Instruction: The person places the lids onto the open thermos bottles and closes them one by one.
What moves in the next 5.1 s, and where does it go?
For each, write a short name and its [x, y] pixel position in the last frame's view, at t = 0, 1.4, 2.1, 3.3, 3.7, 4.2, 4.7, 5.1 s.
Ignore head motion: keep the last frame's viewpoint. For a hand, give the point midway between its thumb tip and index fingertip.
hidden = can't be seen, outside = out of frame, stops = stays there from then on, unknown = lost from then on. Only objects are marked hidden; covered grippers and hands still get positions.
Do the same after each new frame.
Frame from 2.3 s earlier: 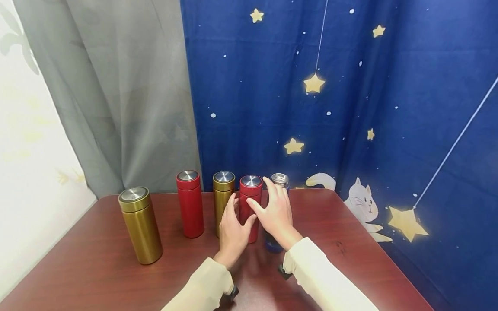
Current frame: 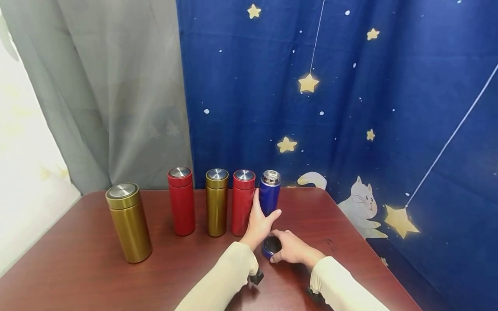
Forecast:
blue thermos bottle: [268, 198] [270, 203] [271, 209] [270, 216] stops
blue thermos lid: [272, 247] [284, 225] [288, 217] [285, 198] [282, 190] [276, 188] stops
left hand: [264, 199] [264, 200] [264, 204] [266, 210] stops
right hand: [265, 250] [277, 224] [281, 213] [282, 196] [278, 188] [270, 184] [268, 188] [270, 190]

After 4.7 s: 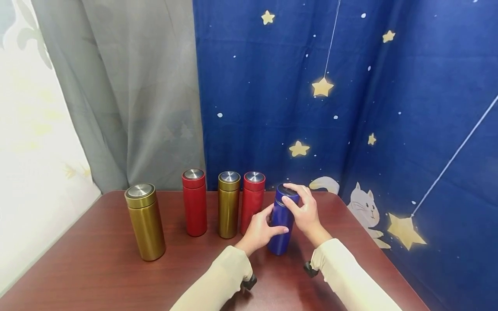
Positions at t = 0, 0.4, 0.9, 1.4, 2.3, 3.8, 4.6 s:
right hand: [280, 191] [281, 194] [279, 194] [276, 192] [295, 195] [280, 195] [277, 192]

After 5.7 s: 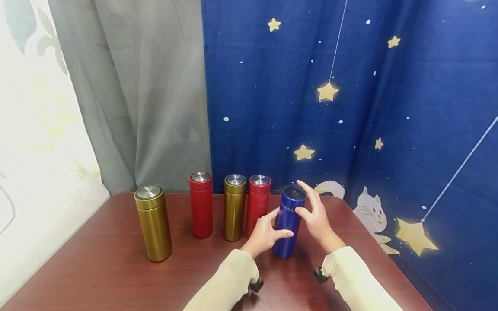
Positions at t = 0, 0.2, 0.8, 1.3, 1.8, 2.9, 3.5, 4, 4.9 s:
right hand: [294, 196] [289, 199] [285, 199] [280, 195] [287, 198] [283, 196] [286, 199] [283, 197] [286, 199]

